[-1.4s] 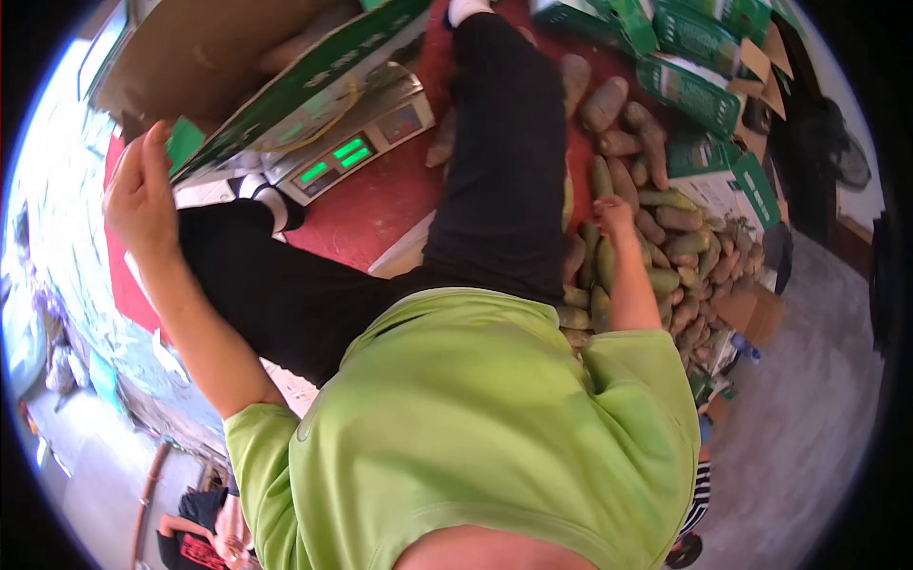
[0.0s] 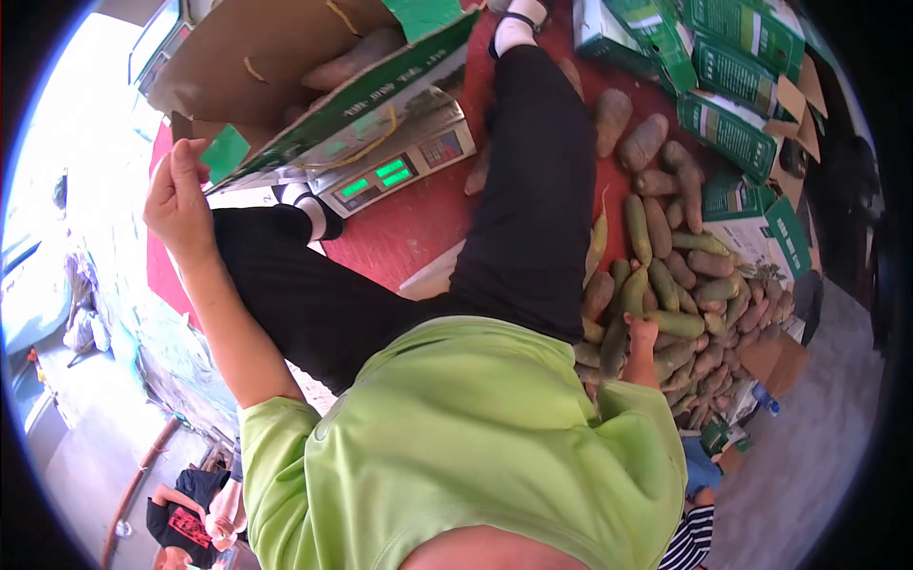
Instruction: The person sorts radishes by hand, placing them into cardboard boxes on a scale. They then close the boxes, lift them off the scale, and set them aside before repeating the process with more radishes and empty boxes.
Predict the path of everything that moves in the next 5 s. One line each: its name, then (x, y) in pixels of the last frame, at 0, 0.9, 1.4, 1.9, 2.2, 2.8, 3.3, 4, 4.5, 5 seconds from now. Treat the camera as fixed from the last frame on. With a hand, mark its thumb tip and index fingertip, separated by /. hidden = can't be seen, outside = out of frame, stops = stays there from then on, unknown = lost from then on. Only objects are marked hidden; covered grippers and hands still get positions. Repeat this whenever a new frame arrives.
green radish: (615, 343) (626, 14) (311, 67) (297, 117) stops
green radish: hidden hidden hidden hidden hidden (619, 286) (610, 290) (613, 240) (684, 67) (254, 9)
green cardboard box with rope handles: (314, 85) (238, 68) (249, 80) (296, 84) (325, 75) (322, 79) (305, 93) (286, 109) (262, 81) (248, 94)
left hand: (181, 142)/(197, 142) (181, 165)/(188, 169) (181, 158)/(195, 162) (191, 153)/(205, 151) (180, 147)/(201, 144) (169, 142)/(191, 137) (175, 138)/(194, 136) (167, 151)/(187, 150) (183, 145)/(196, 151) (165, 159)/(180, 160)
right hand: (626, 315)/(637, 318) (684, 35)/(663, 25) (268, 37)/(316, 40) (602, 44)/(593, 38) (633, 206)/(632, 203) (604, 301)/(609, 308) (595, 295)/(610, 295) (596, 246)/(613, 230) (689, 66)/(724, 34) (232, 18)/outside

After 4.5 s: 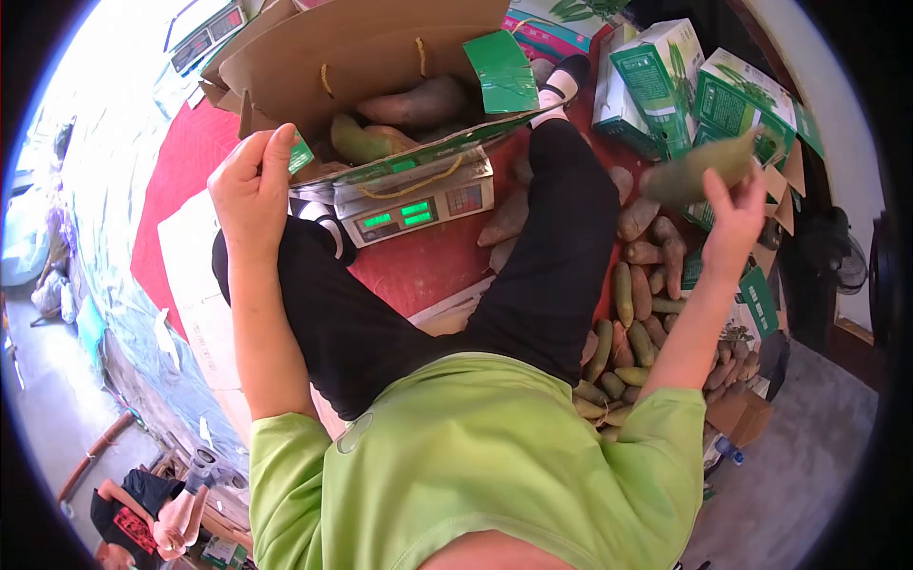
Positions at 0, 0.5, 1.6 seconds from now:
green radish: (699, 168) (409, 26) (415, 131)
green cardboard box with rope handles: (385, 97) (367, 103) (392, 119)
left hand: (286, 126)/(289, 138) (259, 132)/(268, 141) (248, 128)/(259, 128)
right hand: (708, 173)/(736, 149) (414, 29)/outside (539, 71)/(528, 65)

